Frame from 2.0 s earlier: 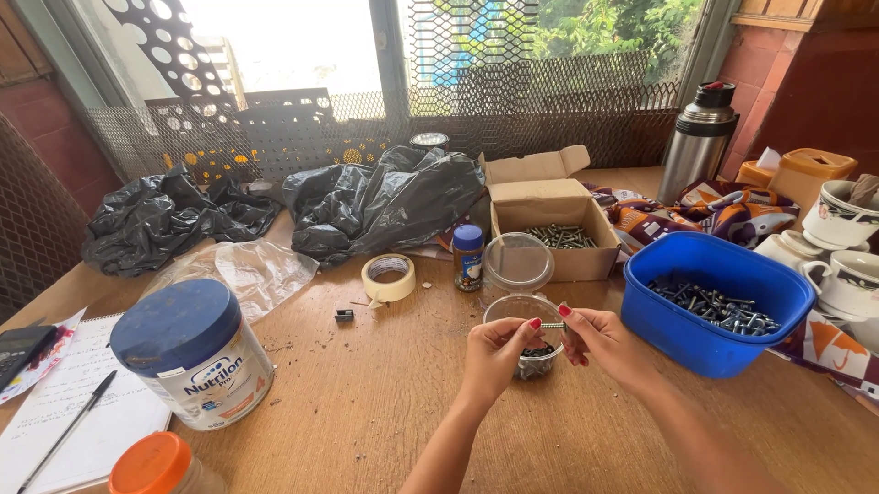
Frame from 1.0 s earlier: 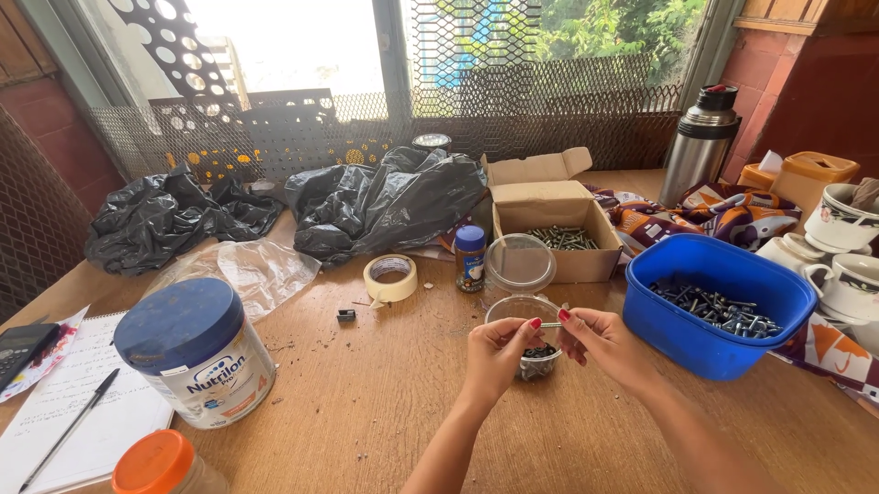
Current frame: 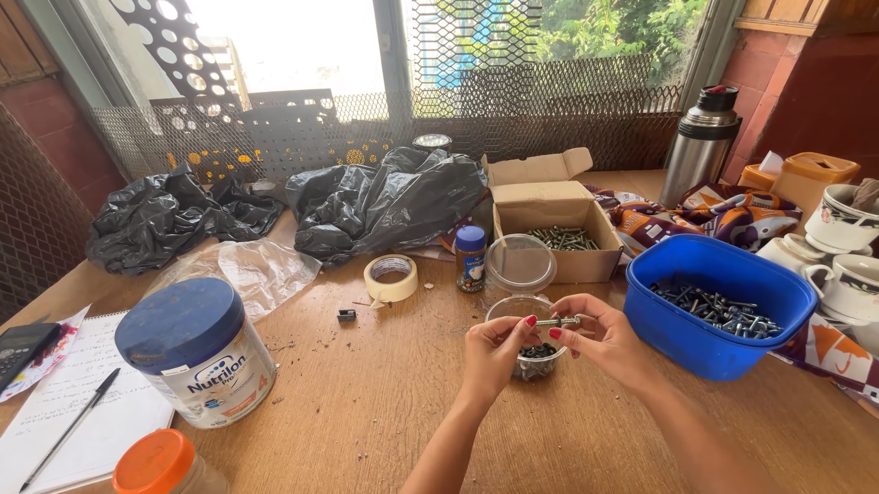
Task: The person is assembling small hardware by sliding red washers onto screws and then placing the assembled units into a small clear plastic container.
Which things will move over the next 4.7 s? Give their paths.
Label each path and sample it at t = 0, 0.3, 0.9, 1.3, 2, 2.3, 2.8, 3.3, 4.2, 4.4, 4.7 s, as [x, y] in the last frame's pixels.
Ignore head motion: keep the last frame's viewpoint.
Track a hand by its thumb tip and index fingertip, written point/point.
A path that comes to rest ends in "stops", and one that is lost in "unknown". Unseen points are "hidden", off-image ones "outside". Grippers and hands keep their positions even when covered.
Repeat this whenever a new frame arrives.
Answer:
long metal screw: [556, 322] [556, 323] [560, 322] [556, 329] [536, 323] [533, 332] [528, 328] [535, 330] stops
left hand: [537, 319]/[542, 325] [538, 320]/[543, 327] [538, 320]/[543, 325] [546, 327]/[551, 329] [553, 335]/[547, 317] [552, 343]/[542, 322] stops
right hand: [553, 332]/[553, 309] [557, 329]/[555, 319] [557, 332]/[558, 315] [563, 311]/[568, 356] [561, 314]/[555, 337] [564, 311]/[556, 344] [550, 324]/[545, 330] [561, 309]/[556, 357] [557, 315]/[560, 358] [556, 323]/[550, 340] [557, 342]/[560, 329]

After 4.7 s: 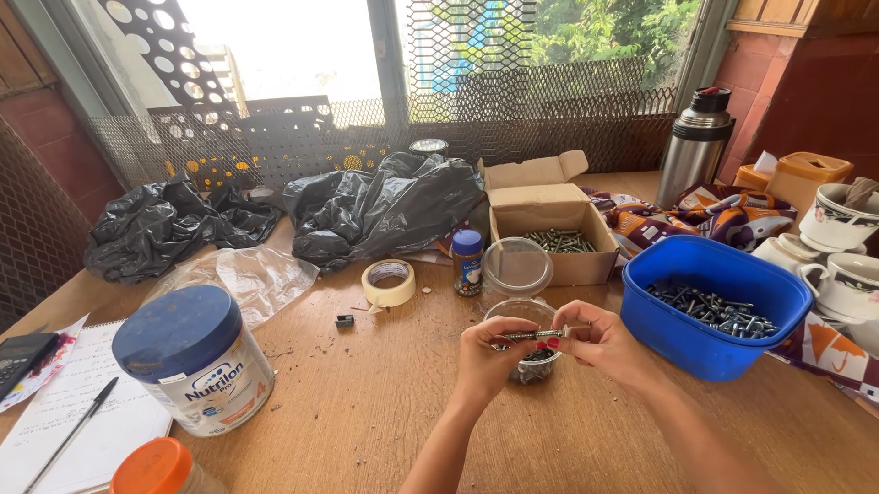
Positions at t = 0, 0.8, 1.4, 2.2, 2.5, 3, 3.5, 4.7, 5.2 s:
right hand: [554, 344]/[556, 331] [549, 327]/[542, 336] [554, 313]/[553, 360] [550, 322]/[545, 342] [552, 319]/[552, 347] [551, 324]/[540, 331] [552, 325]/[548, 343] [553, 335]/[551, 331] [553, 314]/[561, 351]

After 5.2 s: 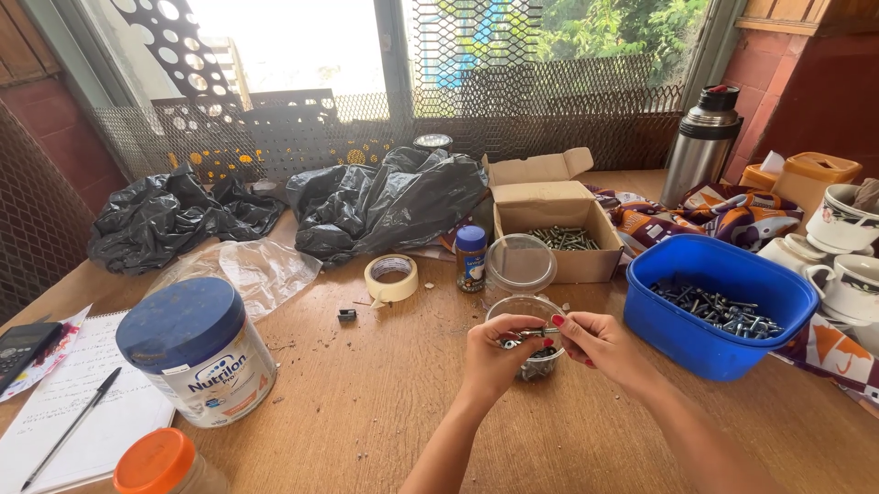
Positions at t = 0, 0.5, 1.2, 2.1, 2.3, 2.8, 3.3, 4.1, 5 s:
long metal screw: [543, 331] [542, 328] [546, 327] [549, 327] [556, 326] [550, 328] [548, 326] [560, 322] [558, 321]
right hand: [557, 312]/[565, 349] [555, 317]/[547, 329] [558, 325]/[550, 328] [556, 320]/[551, 332] [556, 329]/[554, 321] [561, 310]/[568, 347] [558, 321]/[554, 324] [559, 326]/[558, 321] [563, 317]/[558, 330]

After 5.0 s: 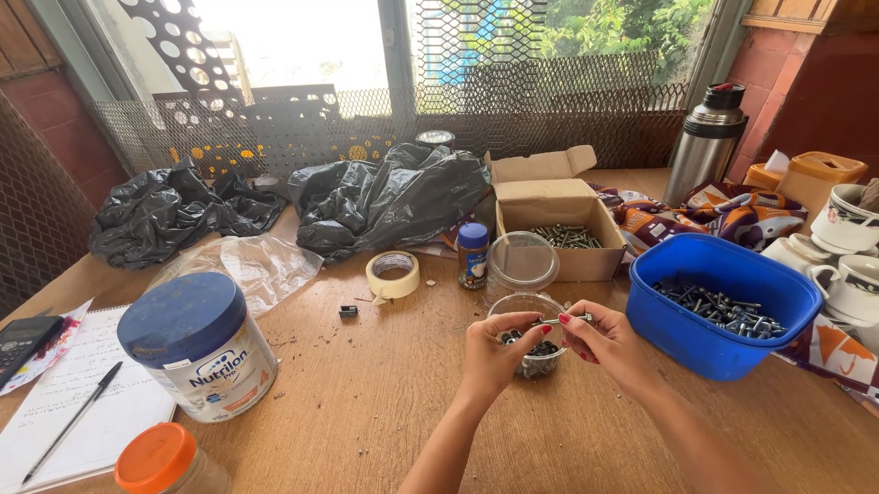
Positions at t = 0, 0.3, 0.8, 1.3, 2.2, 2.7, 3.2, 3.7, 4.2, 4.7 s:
long metal screw: [560, 321] [563, 320] [561, 324] [566, 314] [571, 290] [569, 215] hidden hidden hidden hidden
left hand: [550, 332]/[543, 316] [548, 328]/[543, 316] [551, 333]/[544, 316] [532, 317]/[521, 310] [537, 338]/[533, 327] [547, 348]/[544, 341] [548, 350]/[546, 346] stops
right hand: [566, 317]/[561, 330] [564, 325]/[557, 318] [561, 316]/[562, 339] [564, 316]/[568, 313] [573, 298]/[571, 309] [569, 222]/[567, 221] [559, 230]/[562, 225] [654, 258]/[657, 257] [663, 313]/[660, 284] [672, 276]/[676, 261]

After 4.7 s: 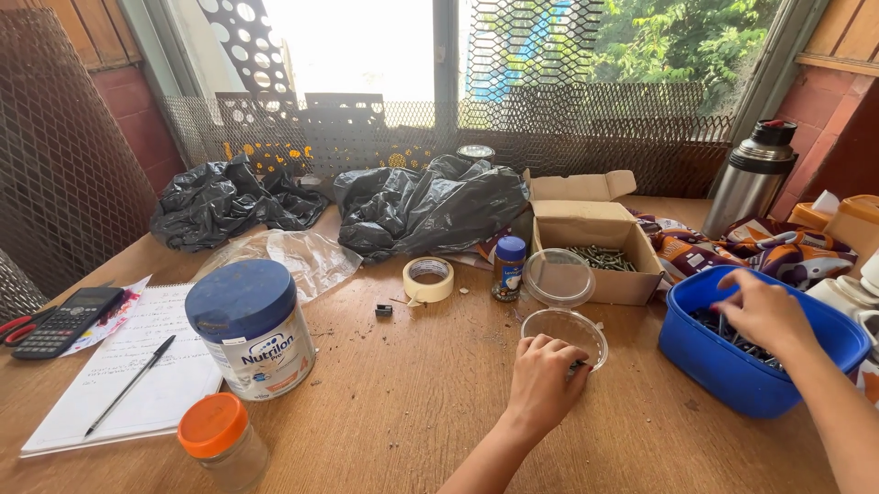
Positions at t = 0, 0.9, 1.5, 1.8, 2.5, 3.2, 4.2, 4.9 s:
long metal screw: [721, 321] [576, 334] [578, 328] [574, 330] [571, 331] [572, 332] [582, 340] [581, 342]
left hand: [589, 366]/[586, 363] [567, 333]/[562, 353] [558, 321]/[559, 348] [553, 321]/[559, 344] [550, 320]/[553, 345] [551, 321]/[556, 345] [564, 329]/[566, 351] [562, 329]/[564, 353]
right hand: [716, 304]/[721, 291] [577, 347]/[578, 320] [589, 335]/[590, 313] [592, 334]/[592, 314] [586, 340]/[584, 333] [585, 334]/[583, 332] [597, 321]/[598, 369] [591, 325]/[589, 366]

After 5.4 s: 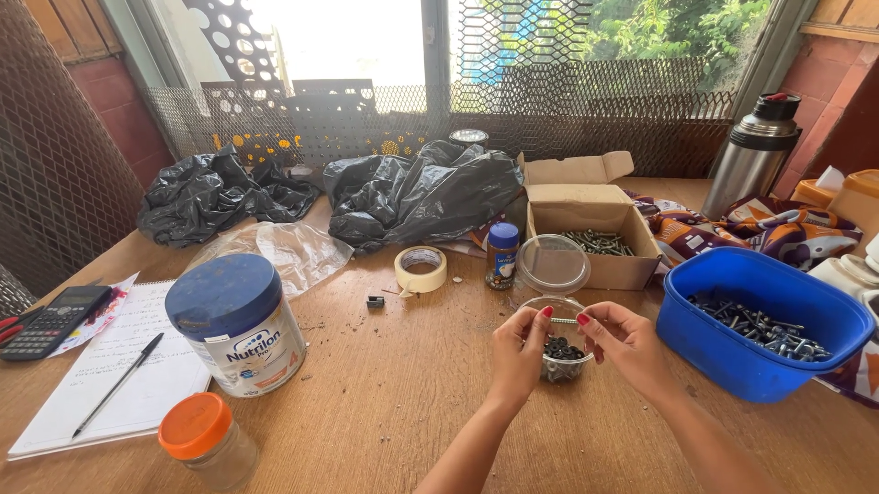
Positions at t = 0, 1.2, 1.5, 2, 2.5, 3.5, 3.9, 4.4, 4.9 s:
left hand: [548, 310]/[554, 334] [560, 314]/[563, 340] [545, 308]/[551, 335] [561, 315]/[565, 337] [550, 309]/[555, 335] [560, 313]/[564, 338] [545, 310]/[552, 335] [563, 318]/[563, 325] [569, 320]/[563, 319]
right hand: [583, 318]/[576, 322] [589, 312]/[590, 355] [575, 332]/[579, 315] [588, 306]/[589, 357] [582, 324]/[576, 328] [583, 314]/[582, 356] [572, 332]/[573, 317] [582, 315]/[579, 350] [584, 317]/[577, 322]

